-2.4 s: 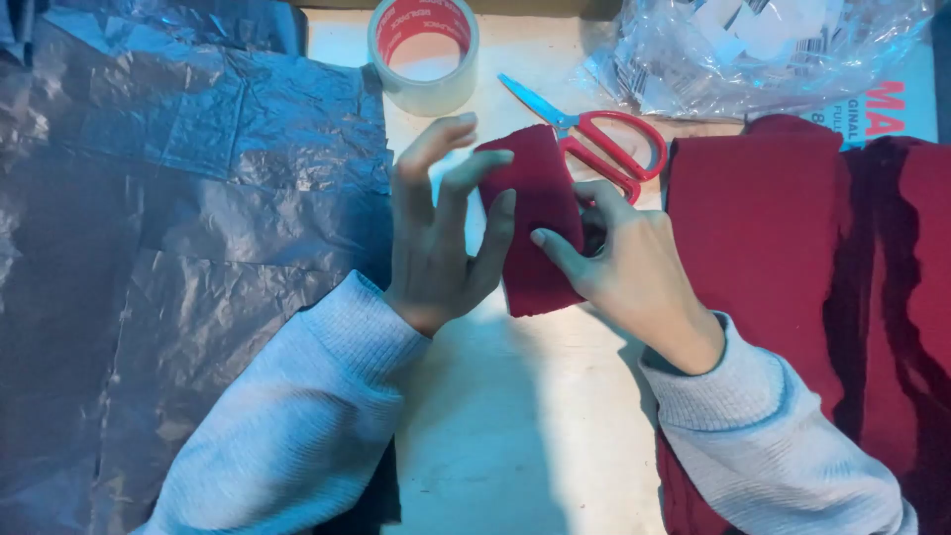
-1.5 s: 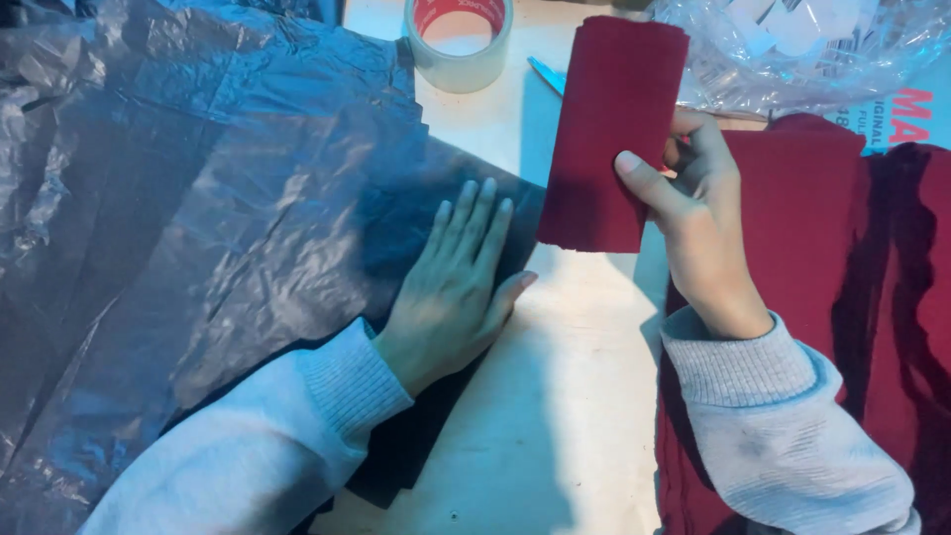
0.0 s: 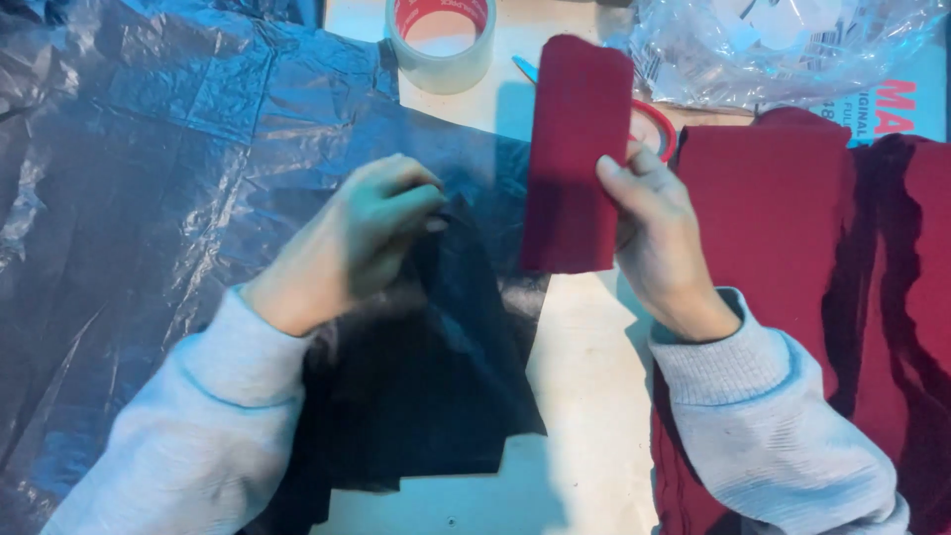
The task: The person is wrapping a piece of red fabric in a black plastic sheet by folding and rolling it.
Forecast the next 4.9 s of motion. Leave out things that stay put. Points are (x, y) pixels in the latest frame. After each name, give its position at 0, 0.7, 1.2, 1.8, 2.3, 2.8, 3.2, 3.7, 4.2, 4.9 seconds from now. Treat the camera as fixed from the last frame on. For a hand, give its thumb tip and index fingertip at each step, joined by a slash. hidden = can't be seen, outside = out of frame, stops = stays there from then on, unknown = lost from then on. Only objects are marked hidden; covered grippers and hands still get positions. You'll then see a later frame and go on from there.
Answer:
folded red fabric: (576, 156) (509, 228) (517, 228) (496, 278) (530, 285) (526, 291) (556, 281) (550, 295) (551, 293) (534, 273)
black plastic wrapping sheet: (401, 297) (420, 287) (423, 279) (418, 270) (467, 280) (474, 271) (499, 280) stops
spare black plastic sheet: hidden hidden hidden hidden (199, 255) (146, 264) (129, 279) (130, 307) stops
left hand: (437, 214)/(434, 215) (303, 151)/(253, 105) (263, 197)/(245, 112) (426, 305)/(424, 230) (412, 308)/(429, 242) (374, 294)/(374, 259) (347, 287)/(334, 220) (366, 301)/(364, 250) (364, 300)/(364, 250) (465, 322)/(472, 249)
right hand: (606, 164)/(592, 145) (542, 240)/(541, 211) (551, 230)/(550, 196) (523, 283)/(530, 246) (557, 279)/(557, 254) (556, 292)/(557, 254) (584, 282)/(596, 247) (576, 297)/(592, 257) (580, 297)/(592, 255) (551, 282)/(560, 255)

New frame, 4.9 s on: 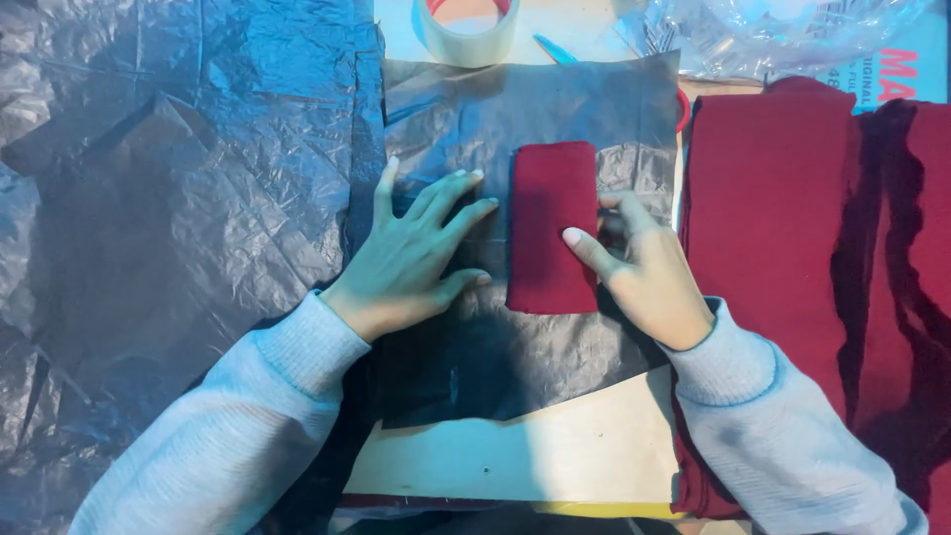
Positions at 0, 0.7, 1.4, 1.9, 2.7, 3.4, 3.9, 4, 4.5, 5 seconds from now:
black plastic wrapping sheet: (520, 238) (520, 238) (520, 238) (523, 248) (513, 251) (509, 256) (498, 248) (498, 248) (502, 249) (506, 251)
left hand: (483, 279)/(492, 205) (478, 294)/(486, 186) (570, 276)/(570, 192) (552, 271)/(570, 198) (558, 274)/(566, 201) (565, 276)/(567, 219) (583, 254)/(573, 193) (586, 265)/(616, 208) (588, 278)/(574, 260) (585, 224)/(563, 209)
right hand: (570, 234)/(579, 212) (571, 230)/(599, 169) (629, 195)/(679, 143) (638, 211)/(680, 167) (619, 240)/(591, 234) (647, 369)/(624, 289) (595, 383)/(565, 324) (594, 388)/(568, 362) (655, 179)/(656, 182) (602, 95)/(603, 47)

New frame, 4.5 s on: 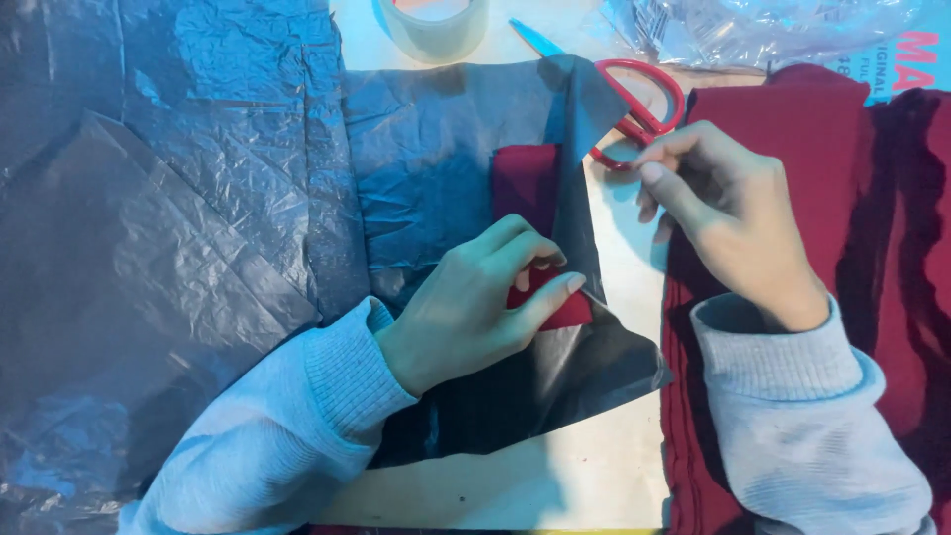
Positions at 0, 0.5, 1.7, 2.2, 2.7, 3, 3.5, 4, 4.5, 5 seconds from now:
folded red fabric: (535, 232) (546, 236) (536, 207) (535, 200) (530, 218) (531, 263) (516, 211) (532, 227) (522, 227) (517, 226)
black plastic wrapping sheet: (483, 256) (487, 257) (499, 226) (482, 233) (477, 242) (477, 239) (476, 238) (479, 234) (470, 229) (469, 226)
left hand: (576, 286)/(559, 266) (568, 228)/(544, 212) (550, 281)/(553, 161) (555, 268)/(554, 152) (627, 95)/(590, 5) (584, 110)/(621, 27) (559, 13)/outside (611, 44)/(577, 15) (556, 182)/(563, 134) (543, 178)/(561, 134)
right hand: (645, 170)/(647, 174) (583, 77)/(579, 23) (603, 251)/(607, 244) (597, 254)/(599, 218) (550, 267)/(547, 190) (546, 273)/(549, 205) (541, 283)/(541, 202) (605, 269)/(571, 228) (597, 375)/(626, 326) (581, 388)/(635, 395)

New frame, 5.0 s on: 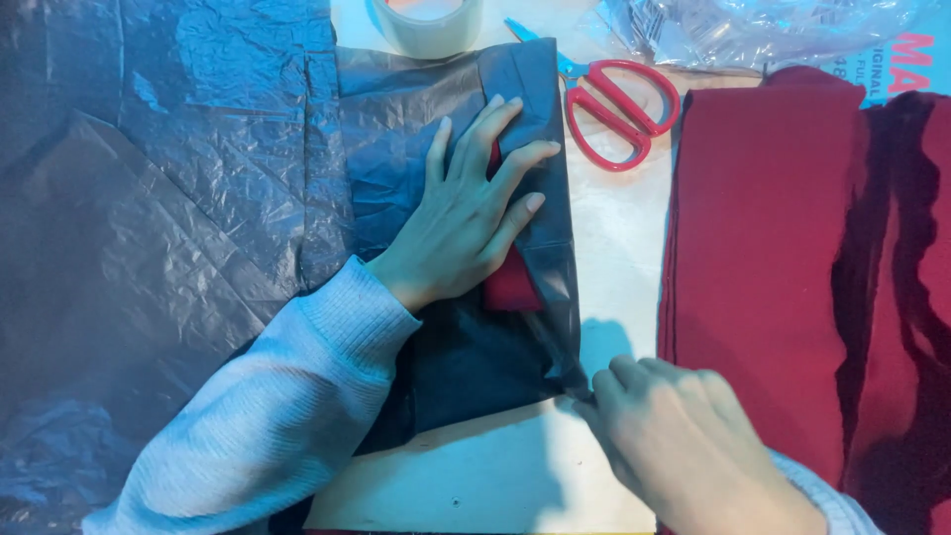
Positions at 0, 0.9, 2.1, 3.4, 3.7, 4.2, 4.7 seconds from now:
folded red fabric: (508, 245) (504, 249) (506, 241) (526, 209) (539, 170) stops
black plastic wrapping sheet: (461, 242) (457, 239) (458, 245) (465, 218) (484, 194) (491, 191) (494, 188)
left hand: (535, 199)/(554, 156) (544, 205)/(557, 155) (537, 206)/(555, 158) (416, 57)/(391, 27) (508, 99)/(481, 77) (495, 340)/(480, 314) (515, 369)/(505, 275)
right hand: (565, 406)/(618, 415) (589, 413)/(592, 340) (585, 425)/(592, 454) (515, 201)/(603, 50) (536, 153)/(635, 19) (536, 396)/(534, 360) (558, 291)/(588, 269)

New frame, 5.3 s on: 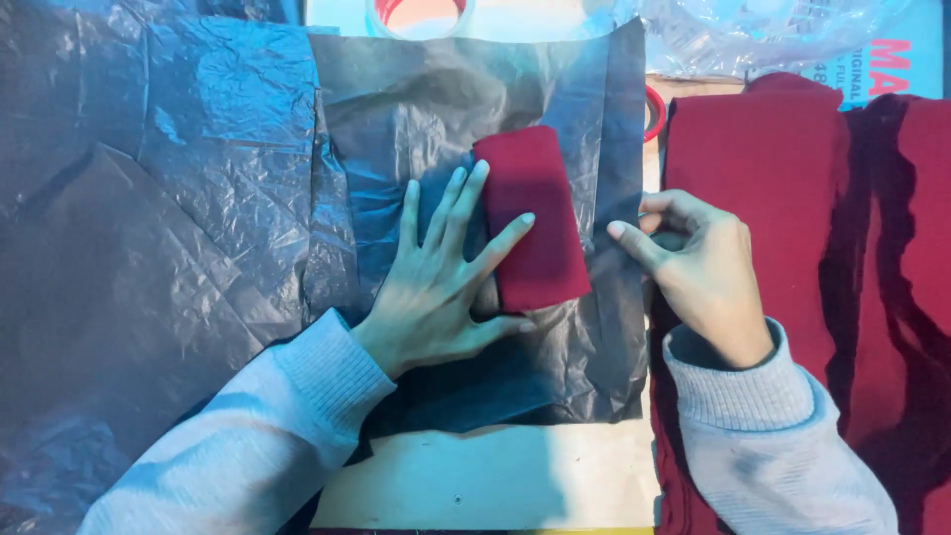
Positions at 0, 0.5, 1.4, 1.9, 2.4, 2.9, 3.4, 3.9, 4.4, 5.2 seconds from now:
folded red fabric: (532, 218) (537, 232) (526, 251) (516, 254) (511, 254) (511, 257) (510, 259) (506, 254) (510, 250) (507, 244)
black plastic wrapping sheet: (487, 230) (492, 236) (462, 242) (452, 238) (450, 241) (449, 240) (451, 240) (451, 241) (456, 236) (459, 237)
left hand: (537, 325)/(532, 218) (544, 328)/(559, 225) (558, 247)/(564, 205) (549, 259)/(566, 198) (546, 263)/(541, 178) (551, 268)/(548, 177) (549, 272)/(551, 192) (548, 272)/(550, 192) (549, 269)/(551, 187) (549, 273)/(534, 184)
right hand: (615, 228)/(637, 217) (627, 222)/(636, 225) (565, 261)/(552, 238) (567, 383)/(558, 343) (557, 412)/(539, 334) (576, 69)/(567, 63) (541, 54)/(558, 56) (587, 46)/(558, 32) (553, 192)/(591, 196) (517, 393)/(542, 405)

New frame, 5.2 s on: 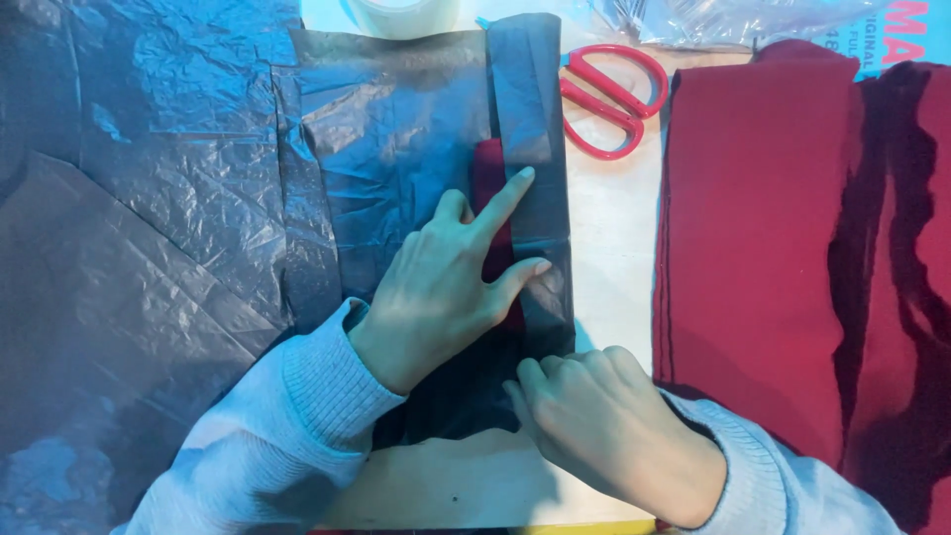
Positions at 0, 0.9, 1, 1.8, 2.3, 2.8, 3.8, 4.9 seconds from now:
folded red fabric: (498, 238) (506, 232) (507, 234) (507, 226) (519, 225) (523, 228) (540, 234) (509, 240)
black plastic wrapping sheet: (446, 230) (447, 227) (447, 227) (457, 230) (459, 240) (473, 236) (486, 245) (466, 244)
left hand: (544, 268)/(525, 171) (513, 368)/(509, 172) (520, 351)/(514, 173) (531, 282)/(524, 180) (543, 258)/(526, 167) (549, 263)/(533, 174) (426, 201)/(343, 120) (523, 322)/(498, 166)
right hand: (513, 391)/(539, 401) (562, 318)/(600, 322) (540, 339)/(588, 334) (531, 321)/(562, 331) (596, 219)/(604, 194) (589, 234)/(608, 180) (579, 240)/(620, 173) (557, 253)/(548, 196)

